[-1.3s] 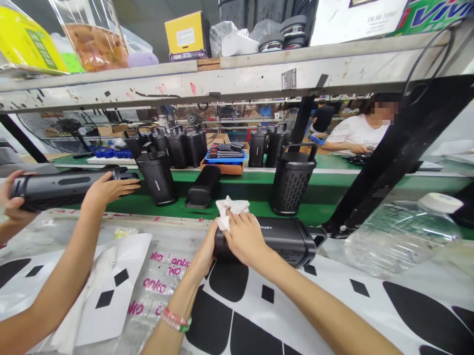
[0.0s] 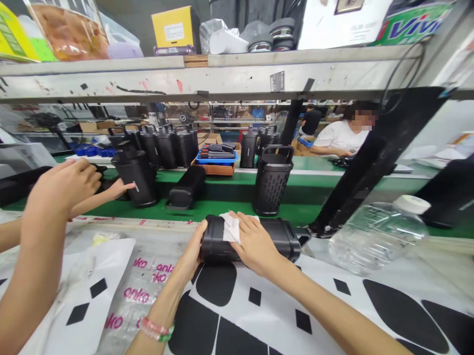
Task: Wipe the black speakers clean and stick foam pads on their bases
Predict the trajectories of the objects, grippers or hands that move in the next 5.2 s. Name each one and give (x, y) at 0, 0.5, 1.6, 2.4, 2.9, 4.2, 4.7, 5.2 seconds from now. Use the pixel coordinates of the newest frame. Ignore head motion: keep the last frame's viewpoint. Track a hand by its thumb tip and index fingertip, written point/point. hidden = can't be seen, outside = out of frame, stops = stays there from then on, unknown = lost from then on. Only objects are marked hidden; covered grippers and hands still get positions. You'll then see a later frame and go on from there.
black speaker with carry handle: (252, 241) (247, 241) (249, 242) (253, 243) (263, 239) (260, 243) (257, 244) (266, 246)
white wiping cloth: (231, 227) (285, 233) (339, 253) (318, 258) (330, 242) (223, 242) (357, 219) (335, 245)
right hand: (236, 238)/(229, 221) (287, 247)/(281, 227) (340, 242)/(336, 243) (317, 236)/(324, 250) (317, 233)/(308, 245) (213, 280)/(201, 252) (346, 210)/(342, 220) (331, 236)/(329, 241)

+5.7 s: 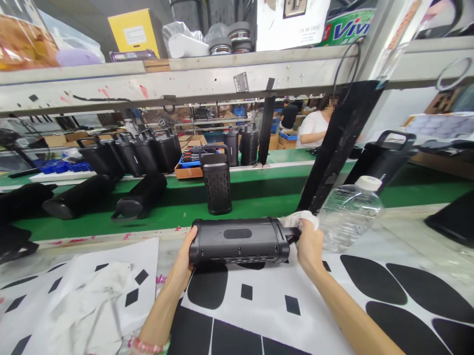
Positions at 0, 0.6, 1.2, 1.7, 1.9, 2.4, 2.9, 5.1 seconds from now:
black speaker with carry handle: (240, 242) (237, 241) (275, 242) (242, 226) (240, 225) (263, 220) (274, 228) (260, 192)
white wiping cloth: (302, 222) (318, 267) (334, 168) (288, 221) (271, 195) (284, 175) (308, 167) (290, 185)
left hand: (197, 228)/(203, 229) (197, 229)/(200, 229) (240, 239)/(217, 206) (249, 220)/(216, 182) (249, 220)/(214, 184) (278, 239)/(234, 194) (274, 236)/(257, 197) (184, 188)/(190, 186)
right hand: (301, 217)/(288, 220) (318, 245)/(321, 262) (318, 174)/(315, 195) (282, 187)/(284, 196) (271, 181)/(274, 194) (274, 175)/(261, 176) (308, 165)/(294, 169) (297, 166)/(290, 170)

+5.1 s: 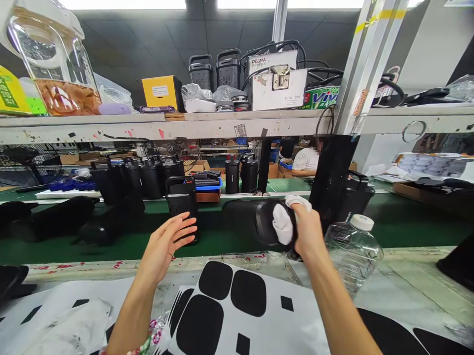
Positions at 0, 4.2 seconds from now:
black speaker with carry handle: (258, 224) (211, 228)
white wiping cloth: (286, 219) (280, 208)
left hand: (185, 217)/(190, 214) (199, 267)/(135, 208)
right hand: (292, 200)/(285, 204) (254, 215)/(260, 215)

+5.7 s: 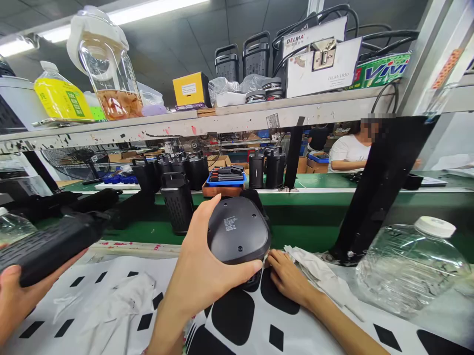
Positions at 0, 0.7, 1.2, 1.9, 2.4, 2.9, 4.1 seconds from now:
black speaker with carry handle: (240, 237) (244, 238) (239, 236) (276, 251) (292, 253) (300, 257) (313, 269)
black foam pad with square cutout: (280, 293) (279, 291) (324, 276) hidden (427, 215) hidden (345, 255)
left hand: (250, 255)/(219, 198) (254, 256)/(224, 200) (251, 247)/(223, 204) (303, 287)/(253, 210) (307, 292)/(257, 211) (319, 300)/(258, 214) (338, 314)/(272, 228)
right hand: (277, 272)/(267, 271) (287, 275)/(277, 268) (334, 273)/(338, 274) (340, 232)/(336, 216) (411, 253)/outside unknown

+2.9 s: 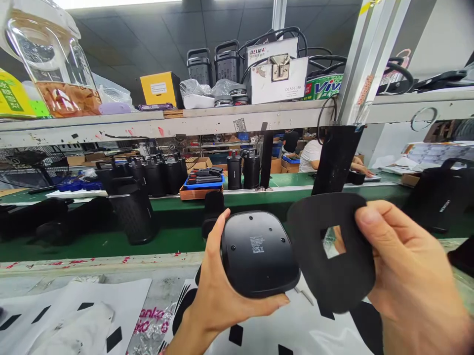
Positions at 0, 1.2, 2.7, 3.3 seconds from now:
black speaker with carry handle: (258, 253) (267, 263) (267, 263) (277, 270)
black foam pad with square cutout: hidden (274, 256) (272, 258) (280, 267)
left hand: (275, 291)/(219, 215) (289, 300)/(228, 228) (293, 300)/(228, 223) (303, 308)/(251, 230)

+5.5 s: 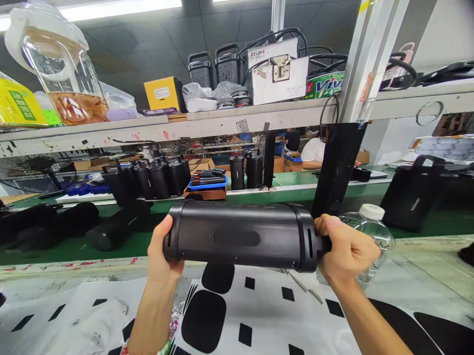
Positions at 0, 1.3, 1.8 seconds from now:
black speaker with carry handle: (243, 235) (264, 235) (234, 239)
left hand: (171, 213)/(179, 215) (178, 223)/(181, 200) (180, 219)/(190, 226)

